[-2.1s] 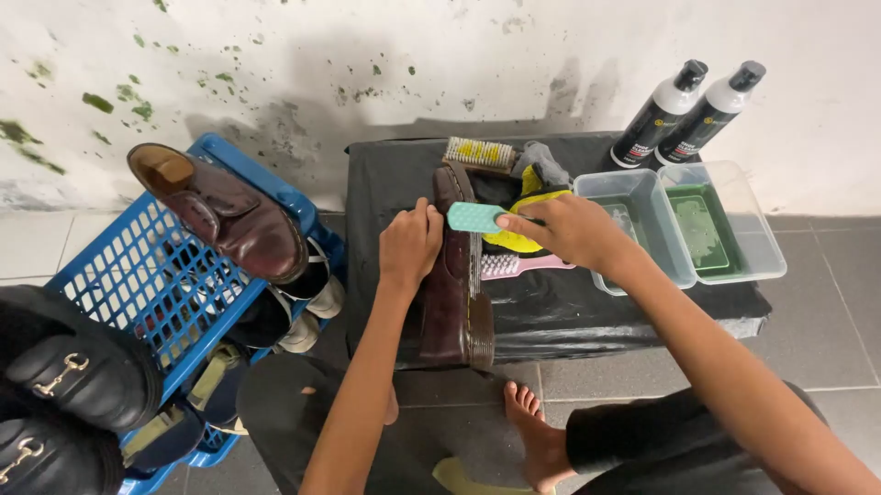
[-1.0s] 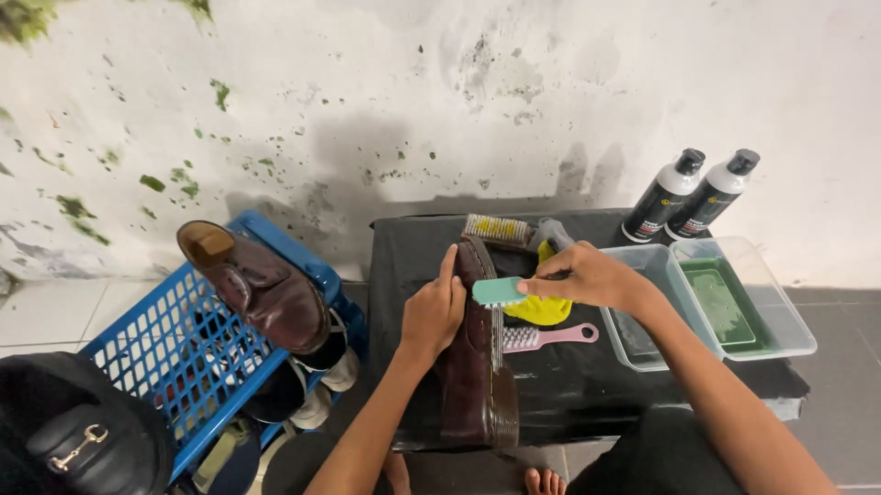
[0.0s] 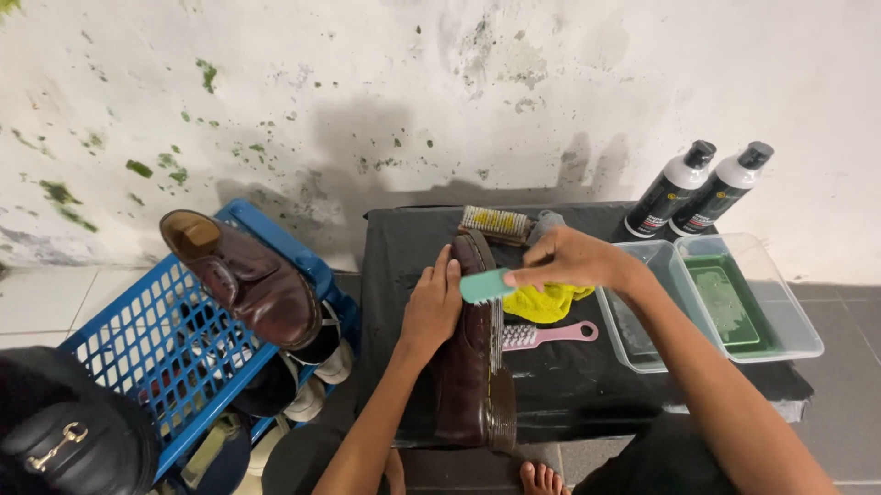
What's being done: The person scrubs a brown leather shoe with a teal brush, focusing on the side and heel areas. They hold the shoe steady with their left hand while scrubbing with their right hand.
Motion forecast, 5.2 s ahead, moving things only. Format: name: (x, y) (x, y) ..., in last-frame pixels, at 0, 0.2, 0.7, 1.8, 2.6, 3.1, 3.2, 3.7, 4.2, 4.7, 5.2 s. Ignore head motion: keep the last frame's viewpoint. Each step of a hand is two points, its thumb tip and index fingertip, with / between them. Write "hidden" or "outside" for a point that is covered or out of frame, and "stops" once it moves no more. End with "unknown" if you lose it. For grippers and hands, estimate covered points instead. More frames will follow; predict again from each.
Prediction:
teal scrubbing brush: (501, 282) (501, 260) (512, 263) (519, 283) (513, 268) (512, 267) (517, 263) (519, 282) (519, 289) (514, 262) (519, 298)
right hand: (512, 281)/(545, 294) (513, 264)/(537, 279) (529, 265)/(534, 276) (540, 274)/(517, 270) (536, 273)/(516, 262) (533, 275)/(510, 262) (538, 269)/(515, 257) (539, 279)/(513, 266) (541, 287)/(515, 272) (532, 270)/(512, 251) (535, 300)/(525, 294)

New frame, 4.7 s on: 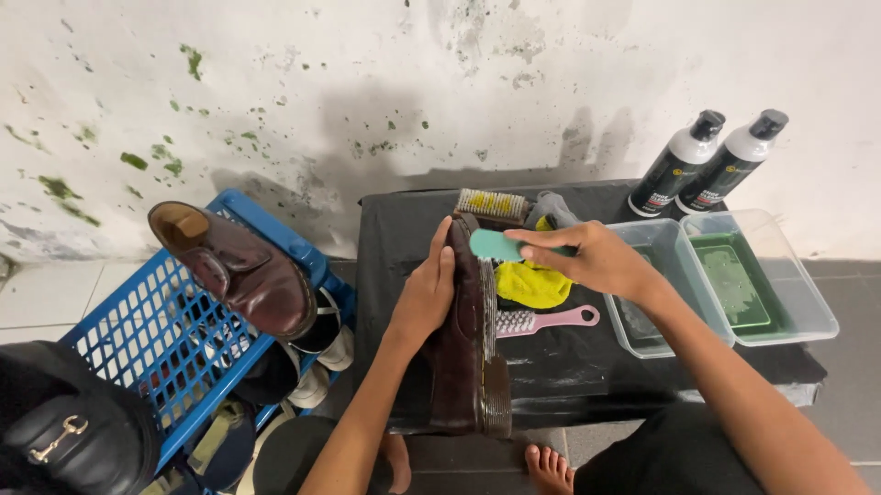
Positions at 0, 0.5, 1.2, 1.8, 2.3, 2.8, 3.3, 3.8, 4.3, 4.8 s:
teal scrubbing brush: (511, 247) (517, 284) (515, 297) (512, 306) (511, 279) (506, 322) (513, 278) (510, 296) (510, 278) (509, 272)
right hand: (529, 255)/(508, 235) (533, 286)/(523, 280) (530, 302)/(516, 292) (527, 311)/(510, 301) (528, 282)/(508, 265) (520, 324)/(499, 310) (531, 285)/(514, 273) (521, 300)/(503, 287) (529, 283)/(508, 269) (527, 278)/(506, 261)

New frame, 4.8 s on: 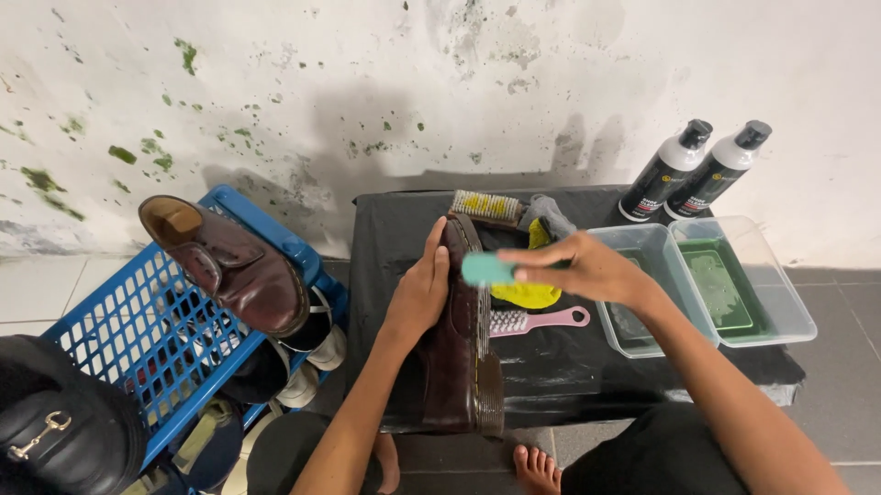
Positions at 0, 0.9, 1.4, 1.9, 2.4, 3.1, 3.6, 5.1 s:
teal scrubbing brush: (504, 271) (500, 289) (512, 294) (508, 267) (510, 301) (503, 278) (500, 312) (510, 310)
right hand: (521, 276)/(501, 260) (522, 296)/(496, 277) (531, 302)/(508, 286) (525, 275)/(505, 252) (524, 306)/(501, 286) (522, 283)/(502, 264) (518, 319)/(497, 300) (526, 318)/(506, 300)

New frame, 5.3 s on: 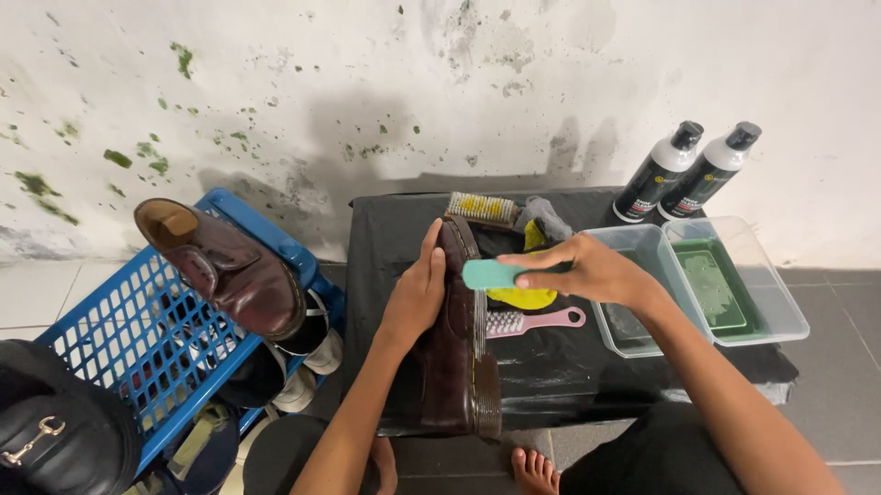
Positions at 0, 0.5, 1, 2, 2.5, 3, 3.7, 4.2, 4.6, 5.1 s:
teal scrubbing brush: (507, 274) (498, 314) (506, 293) (499, 300) (499, 276) (502, 306) (504, 294) (503, 311) (503, 297) (500, 326)
right hand: (524, 283)/(503, 259) (514, 319)/(490, 301) (525, 303)/(504, 286) (516, 306)/(495, 291) (515, 283)/(494, 263) (517, 310)/(498, 295) (512, 298)/(496, 284) (522, 315)/(503, 303) (520, 307)/(509, 296) (516, 338)/(496, 323)

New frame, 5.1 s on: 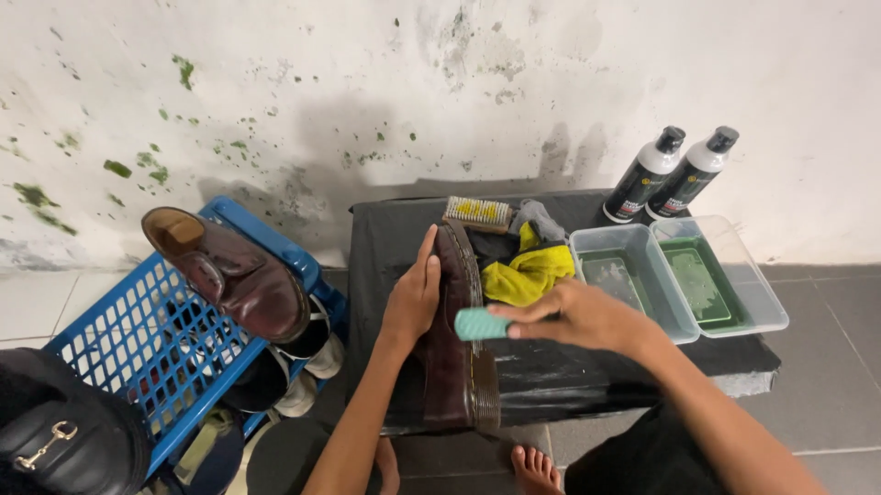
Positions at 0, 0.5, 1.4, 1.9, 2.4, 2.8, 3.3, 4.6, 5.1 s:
teal scrubbing brush: (498, 323) (498, 303) (506, 321) (508, 301) (510, 257) (500, 285) (506, 321) (507, 324) (517, 297)
left hand: (430, 263)/(430, 229) (431, 267)/(431, 232) (430, 266)/(438, 263) (430, 267)/(438, 269) (432, 266)/(436, 263) (430, 267)/(428, 238) (433, 264)/(430, 242) (439, 265)/(435, 268) (441, 265)/(437, 272)
right hand: (514, 334)/(494, 320) (513, 319)/(496, 296) (519, 331)/(504, 320) (526, 315)/(509, 308) (520, 272)/(508, 257) (510, 304)/(503, 293) (523, 334)/(506, 320) (522, 343)/(503, 314) (524, 317)/(508, 288)

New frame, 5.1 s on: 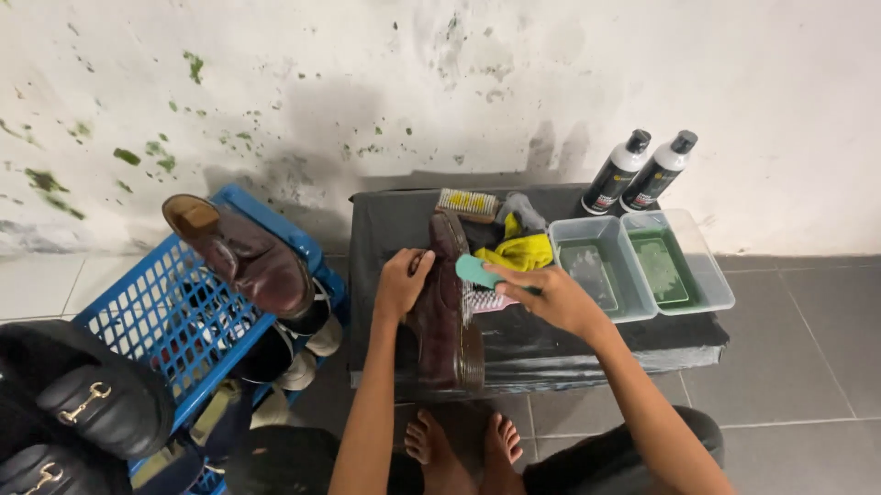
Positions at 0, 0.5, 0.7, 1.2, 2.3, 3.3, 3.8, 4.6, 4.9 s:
teal scrubbing brush: (493, 276) (487, 275) (482, 288) (492, 243) (470, 250) (480, 252) (475, 270) (476, 245) (472, 249)
left hand: (430, 252)/(426, 259) (433, 258)/(428, 252) (433, 259)/(425, 245) (435, 264)/(427, 245) (435, 267)/(419, 236) (433, 259)/(426, 260) stops
right hand: (499, 293)/(486, 269) (495, 285)/(484, 268) (493, 297)/(481, 288) (498, 255)/(489, 243) (484, 263)/(469, 249) (488, 264)/(477, 242) (484, 279)/(471, 263) (486, 260)/(474, 245) (481, 260)/(466, 242)

